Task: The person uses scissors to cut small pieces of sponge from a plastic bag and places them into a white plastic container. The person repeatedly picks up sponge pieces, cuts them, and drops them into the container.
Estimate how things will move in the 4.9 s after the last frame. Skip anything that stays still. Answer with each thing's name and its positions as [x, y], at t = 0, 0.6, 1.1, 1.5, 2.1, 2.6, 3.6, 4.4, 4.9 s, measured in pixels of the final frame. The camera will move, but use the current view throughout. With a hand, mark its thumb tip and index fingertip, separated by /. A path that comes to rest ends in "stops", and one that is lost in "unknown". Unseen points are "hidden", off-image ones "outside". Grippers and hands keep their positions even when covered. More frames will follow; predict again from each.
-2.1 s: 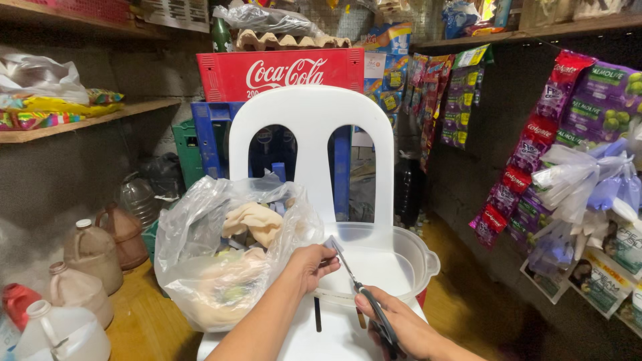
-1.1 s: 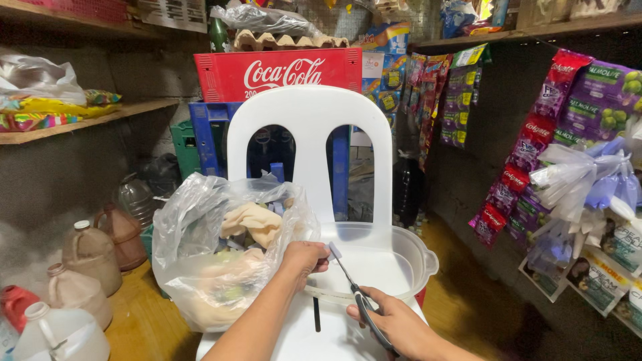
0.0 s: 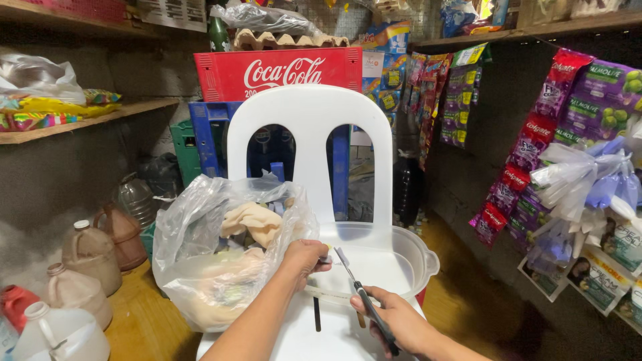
black-handled scissors: [359, 289] [358, 286] [360, 289] [360, 289] [364, 284] [367, 271] [376, 243] [365, 255] [366, 262]
lavender and yellow sponge piece: [327, 255] [329, 257] [325, 258] [322, 259] [317, 258] [324, 248] [313, 219] [333, 231] [339, 229]
left hand: [326, 251]/[321, 247] [326, 255]/[334, 251] [324, 252]/[331, 250] [322, 254]/[327, 249] [318, 248]/[327, 246] [330, 252]/[330, 247] [320, 220]/[320, 219] [328, 227]/[329, 231] [336, 227]/[335, 227]
right hand: [353, 299]/[355, 294] [362, 285]/[351, 298] [372, 272]/[346, 298] [377, 271]/[344, 298] [378, 270]/[353, 290] [374, 268]/[357, 276] [384, 222]/[366, 250] [365, 239]/[362, 271] [359, 238]/[362, 271]

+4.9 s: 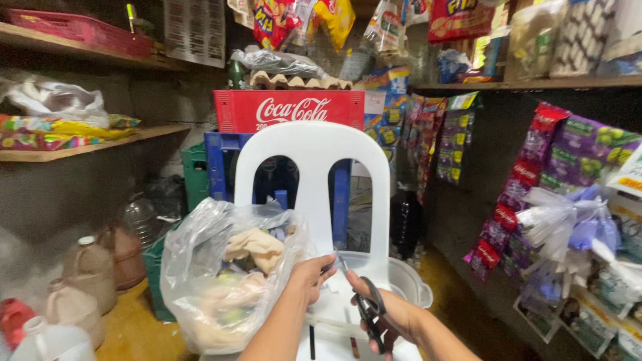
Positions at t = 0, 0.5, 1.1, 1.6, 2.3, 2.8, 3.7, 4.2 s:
lavender and yellow sponge piece: [334, 261] [328, 257] [329, 264] [329, 267] [326, 274] hidden hidden hidden
crumpled beige cloth: [256, 247] [256, 247] [256, 247] [256, 247] [256, 247] [222, 231] [246, 252] [246, 252]
left hand: [331, 259]/[330, 259] [328, 255]/[327, 254] [327, 265]/[322, 260] [326, 265]/[324, 264] [322, 273]/[322, 270] [261, 215]/[258, 211] [318, 260]/[318, 259] [323, 258]/[323, 259]
right hand: [353, 272]/[354, 305] [354, 271]/[350, 307] [358, 269]/[356, 303] [359, 270]/[354, 309] [364, 271]/[362, 308] [365, 268]/[362, 304] [351, 272]/[346, 316] [353, 278]/[353, 314]

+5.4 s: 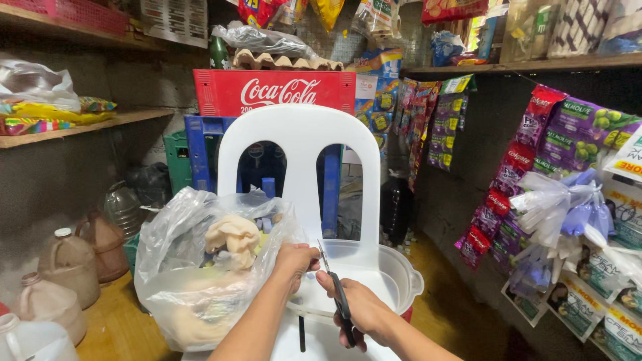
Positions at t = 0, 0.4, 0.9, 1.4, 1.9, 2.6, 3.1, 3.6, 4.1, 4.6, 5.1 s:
black-handled scissors: [334, 281] [334, 279] [331, 284] [329, 287] [329, 286] [328, 285] [326, 285] [327, 286] [325, 288] [323, 287] [325, 283]
left hand: [317, 253]/[311, 248] [316, 257]/[312, 254] [310, 253]/[306, 251] [311, 256]/[311, 253] [312, 256]/[313, 255] [310, 257]/[310, 252] [309, 258]/[309, 253] [306, 260]/[306, 254] [306, 258]/[305, 254] [307, 258]/[306, 253] [312, 255]/[312, 259]
right hand: [322, 271]/[330, 298] [319, 273]/[329, 300] [325, 272]/[329, 305] [319, 279]/[324, 303] [320, 278]/[326, 306] [316, 278]/[327, 305] [314, 281]/[327, 309] [315, 283]/[326, 309] stops

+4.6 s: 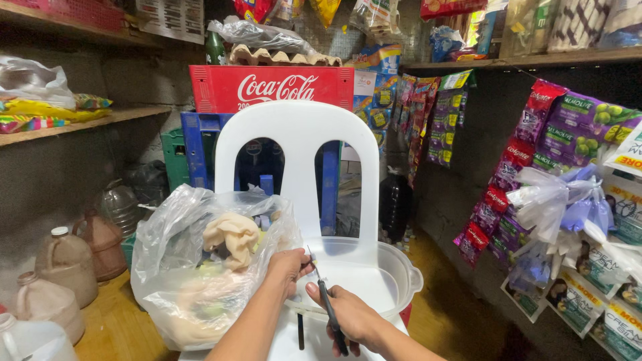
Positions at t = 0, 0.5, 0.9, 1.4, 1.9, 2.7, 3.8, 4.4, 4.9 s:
black-handled scissors: [322, 286] [324, 281] [324, 281] [324, 283] [321, 285] [320, 283] [332, 284] [342, 270] [334, 261]
crumpled beige cloth: [231, 237] [231, 237] [231, 237] [231, 237] [231, 237] [231, 237] [231, 237] [211, 230] [209, 243]
left hand: [306, 257]/[305, 252] [311, 254]/[311, 258] [309, 256]/[310, 258] [306, 254]/[307, 256] [306, 254]/[309, 256] [308, 255]/[310, 257] [305, 253]/[306, 255] [251, 210]/[254, 204] [239, 247]/[232, 231]
right hand: [309, 284]/[326, 309] [310, 284]/[329, 307] [309, 285]/[329, 310] [312, 282]/[327, 308] [310, 283]/[323, 308] [306, 287]/[325, 310] [325, 276]/[331, 306] [332, 260]/[333, 286] [325, 258]/[325, 281]

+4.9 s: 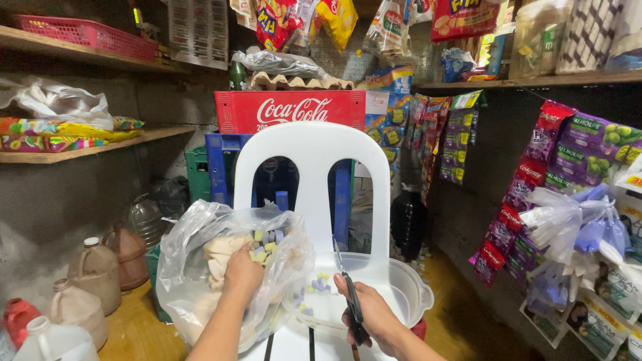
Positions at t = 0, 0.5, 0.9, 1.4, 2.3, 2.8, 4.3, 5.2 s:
black-handled scissors: [346, 278] [350, 280] [347, 282] [344, 283] [353, 299] [385, 315] [363, 301] [360, 303]
yellow sponge piece: hidden hidden hidden [261, 253] [325, 256] [344, 242] [345, 257] [344, 263]
left hand: [255, 262]/[249, 246] [265, 270]/[267, 263] [268, 275]/[269, 267] [266, 256]/[259, 264] [323, 257]/[321, 252] [340, 242]/[339, 242] [342, 258]/[342, 256] [338, 262]/[339, 262]
right hand: [337, 275]/[338, 298] [341, 276]/[343, 299] [338, 277]/[341, 303] [334, 280]/[339, 304] [346, 302]/[345, 321] [375, 313]/[378, 316] [356, 309]/[358, 315] [350, 314]/[354, 322]

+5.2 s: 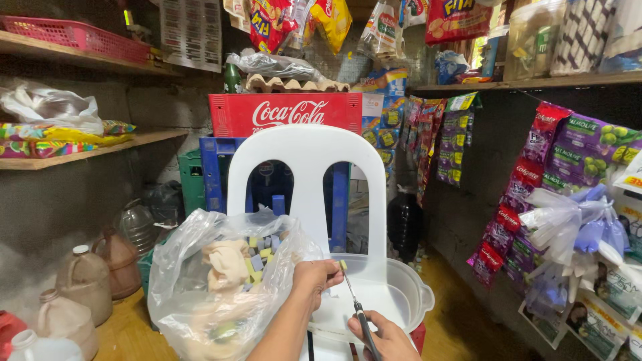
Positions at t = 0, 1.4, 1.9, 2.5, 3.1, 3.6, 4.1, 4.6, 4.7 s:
yellow sponge piece: [341, 266] [335, 276] [332, 275] [325, 271] [325, 270] [328, 272] [335, 273] stops
left hand: [335, 265]/[336, 264] [333, 277]/[328, 271] [330, 277]/[327, 272] [324, 272]/[321, 265] [324, 271]/[319, 264] [325, 273]/[321, 265] [333, 274]/[326, 269] stops

